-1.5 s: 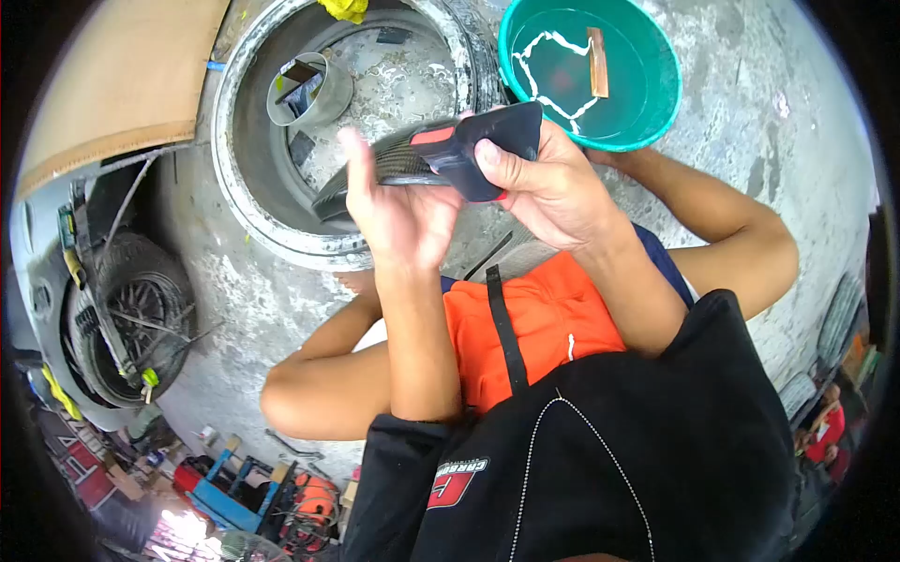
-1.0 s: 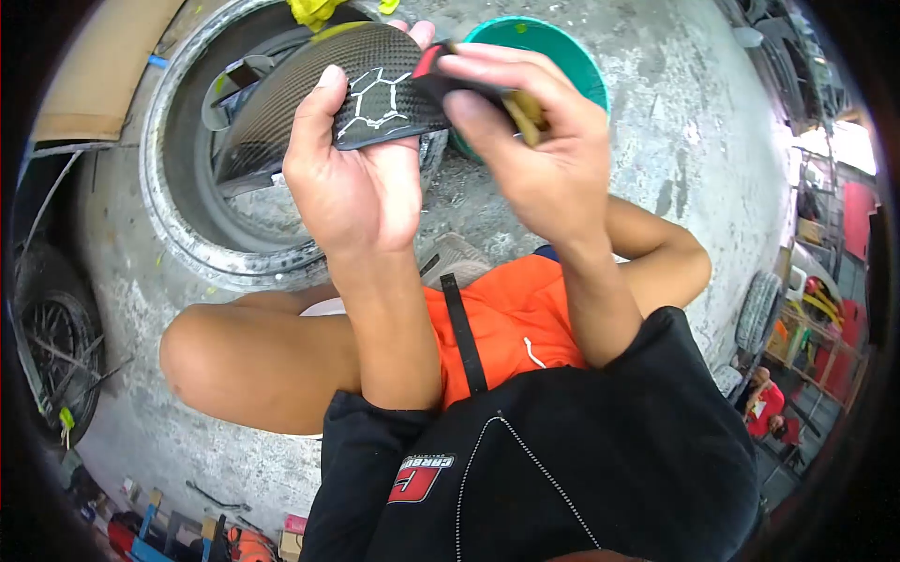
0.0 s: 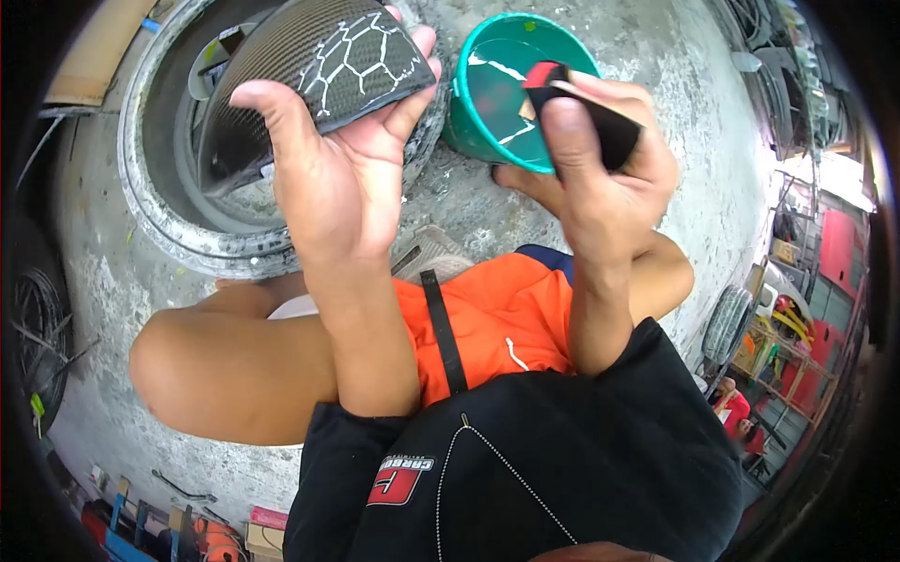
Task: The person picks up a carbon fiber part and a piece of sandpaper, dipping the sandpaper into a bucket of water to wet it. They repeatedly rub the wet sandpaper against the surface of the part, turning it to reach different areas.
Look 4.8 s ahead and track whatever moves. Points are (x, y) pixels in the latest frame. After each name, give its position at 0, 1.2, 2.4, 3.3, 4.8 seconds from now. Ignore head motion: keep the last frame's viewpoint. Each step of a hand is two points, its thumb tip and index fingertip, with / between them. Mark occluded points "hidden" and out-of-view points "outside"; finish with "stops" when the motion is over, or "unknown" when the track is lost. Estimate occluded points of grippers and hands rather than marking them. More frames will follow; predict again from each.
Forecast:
curved carbon fiber cover: (307, 77) (284, 160) (285, 160) (282, 180) (288, 146)
sandpaper-wrapped red and yellow sanding block: (584, 115) (476, 84) (448, 48) hidden (427, 58)
left hand: (233, 85)/(358, 8) (342, 79)/(334, 57) (307, 97)/(319, 70) (315, 101)/(366, 85) (305, 79)/(312, 55)
right hand: (552, 104)/(560, 86) (428, 60)/(454, 80) (395, 42)/(425, 42) (498, 26)/(507, 13) (383, 52)/(407, 44)

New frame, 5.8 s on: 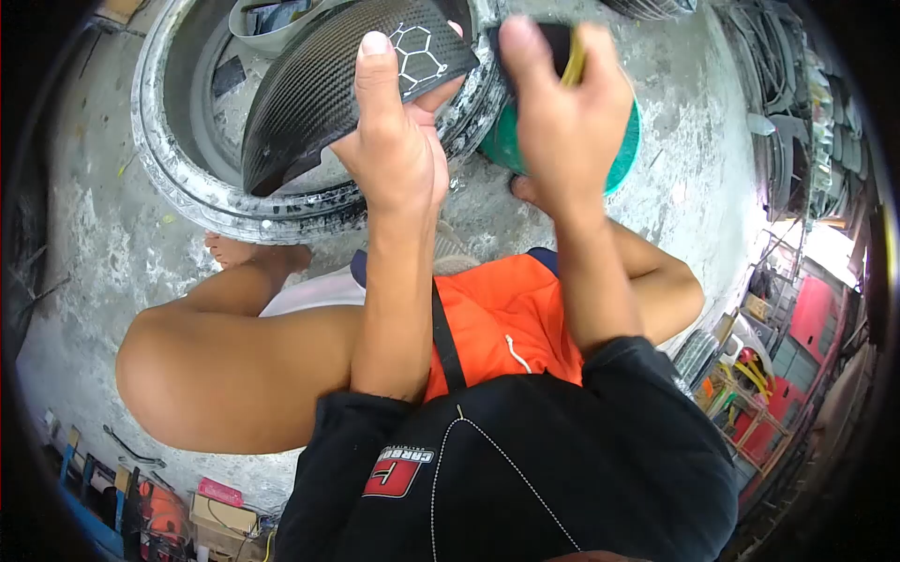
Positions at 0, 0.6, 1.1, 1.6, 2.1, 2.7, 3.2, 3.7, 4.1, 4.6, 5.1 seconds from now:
curved carbon fiber cover: (337, 84) (312, 116) (351, 105) (337, 100) (407, 90) (505, 60) (445, 117) (459, 114) (455, 119) (468, 115) (472, 105)
sandpaper-wrapped red and yellow sanding block: (551, 53) (501, 97) (538, 63) (573, 33) (552, 86) (603, 84) (591, 98) (606, 95) (519, 111) (471, 203) (472, 199)
left hand: (364, 42)/(398, 18) (395, 50)/(388, 39) (376, 56)/(399, 38) (374, 59)/(380, 38) (459, 51)/(469, 52) (453, 160)/outside (410, 156)/(390, 113) (456, 160)/(409, 112) (454, 170)/(429, 107) (456, 169)/(437, 113) (470, 181)/(440, 118)
right hand: (505, 27)/(541, 59) (462, 59)/(490, 69) outside outside (558, 48)/(537, 51) (622, 48)/(605, 43) (579, 90)/(577, 95) (583, 85)/(583, 88) (487, 121)/(500, 96) (489, 177)/(470, 151) (481, 187)/(475, 161)

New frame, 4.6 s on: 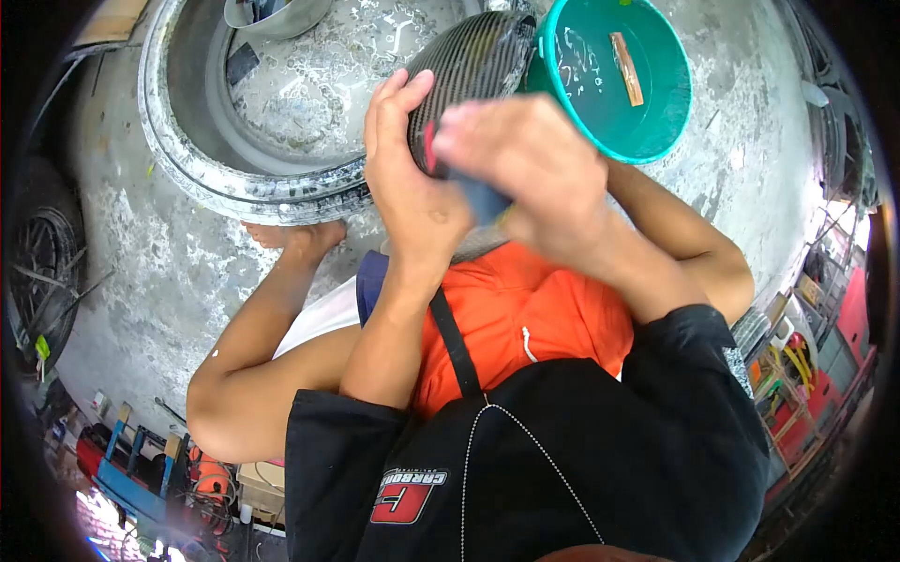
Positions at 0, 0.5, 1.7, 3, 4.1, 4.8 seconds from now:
curved carbon fiber cover: (468, 77) (471, 65) (468, 105) (462, 83) (452, 93) (452, 76)
sandpaper-wrapped red and yellow sanding block: (471, 183) (470, 178) (527, 93) (458, 204) (498, 76) (456, 136)
left hand: (464, 140)/(429, 80) (480, 153)/(433, 85) (502, 141)/(441, 84) (462, 137)/(421, 84) (472, 134)/(418, 83) (475, 141)/(428, 89)
right hand: (495, 149)/(460, 123) (484, 162)/(467, 134) (494, 123)/(490, 90) (475, 173)/(465, 146) (476, 106)/(476, 67) (468, 129)/(461, 103)

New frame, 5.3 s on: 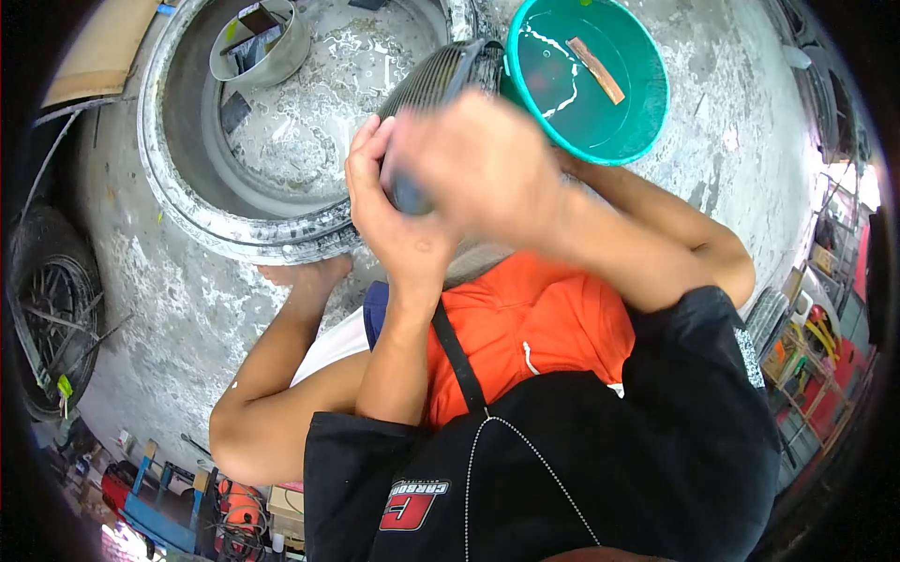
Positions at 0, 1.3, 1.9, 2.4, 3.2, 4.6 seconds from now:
curved carbon fiber cover: (429, 91) (423, 122) (413, 109) (413, 138) (417, 99) (422, 96)
sandpaper-wrapped red and yellow sanding block: (408, 185) (576, 64) (464, 217) (469, 127) (432, 239) (445, 220)
right hand: (432, 155)/(414, 132) (557, 72)/(549, 61) (456, 195)/(427, 188) (457, 155)/(433, 144) (451, 190)/(405, 194) (437, 189)/(403, 188)

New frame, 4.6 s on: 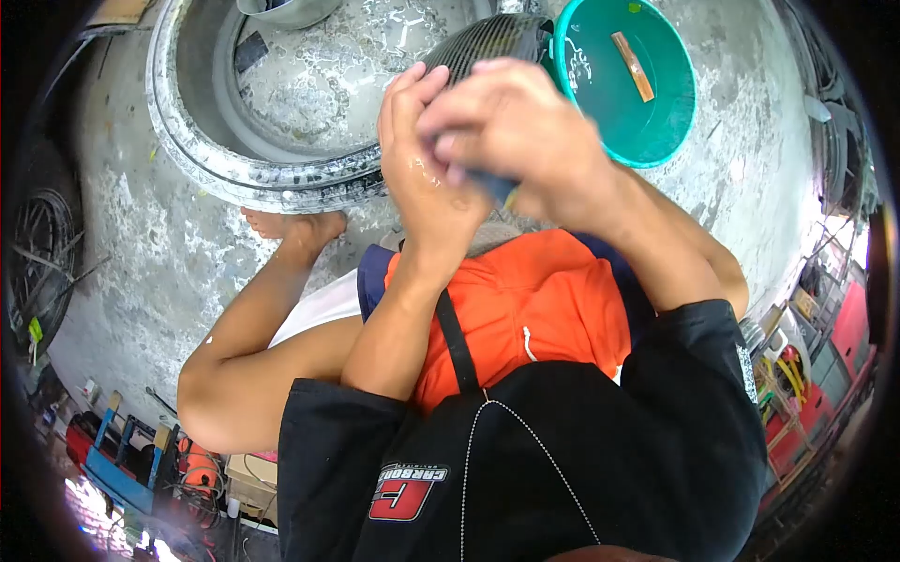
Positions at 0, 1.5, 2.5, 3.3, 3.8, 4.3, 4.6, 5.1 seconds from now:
curved carbon fiber cover: (478, 53) (475, 82) (464, 93) (467, 92) (471, 85) (458, 78) (464, 84) (483, 68)
sandpaper-wrapped red and yellow sanding block: (488, 180) (612, 93) (535, 109) (499, 145) (461, 205) (474, 130) (515, 64) (435, 184)
left hand: (472, 139)/(442, 83) (454, 136)/(434, 72) (475, 132)/(434, 76) (475, 127)/(440, 77) (485, 124)/(431, 78) (470, 120)/(431, 73) (481, 127)/(432, 73) (483, 129)/(434, 77)
right hand: (480, 148)/(453, 137) (608, 98)/(604, 84) (537, 146)/(512, 83) (513, 155)/(493, 93) (484, 178)/(461, 128) (498, 143)/(467, 88) (505, 108)/(484, 53) (476, 155)/(442, 110)

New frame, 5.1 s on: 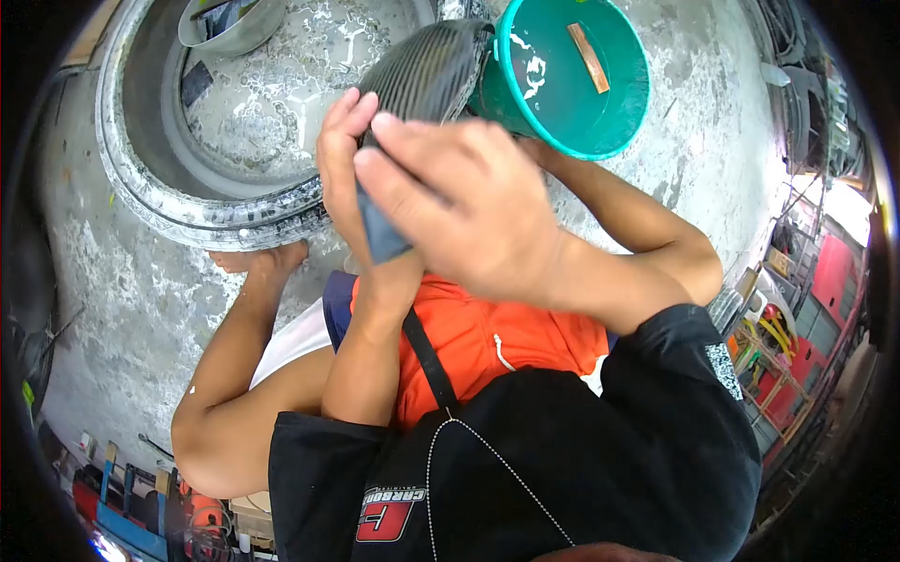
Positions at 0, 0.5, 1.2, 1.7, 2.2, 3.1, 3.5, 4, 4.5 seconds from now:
curved carbon fiber cover: (422, 84) (396, 106) (412, 94) (405, 94) (417, 84) (413, 101) (410, 104) (397, 100) (403, 96)
sandpaper-wrapped red and yellow sanding block: (382, 218) (452, 75) (559, 92) (456, 120) (398, 222) (485, 38) (468, 45) (435, 120) (464, 103)
left hand: (428, 149)/(372, 100) (421, 144)/(366, 97) (397, 152)/(364, 96) (414, 147)/(368, 97) (408, 142)/(367, 97) (407, 156)/(371, 100) (404, 155)/(369, 100) (406, 156)/(373, 100) (422, 128)/(366, 88)
right hand: (421, 180)/(380, 141) (454, 109)/(423, 54) (562, 92)/(555, 79) (473, 131)/(443, 84) (430, 197)/(396, 152) (471, 76)/(460, 32) (484, 73)/(443, 27) (470, 100)/(440, 52) (463, 141)/(430, 96)

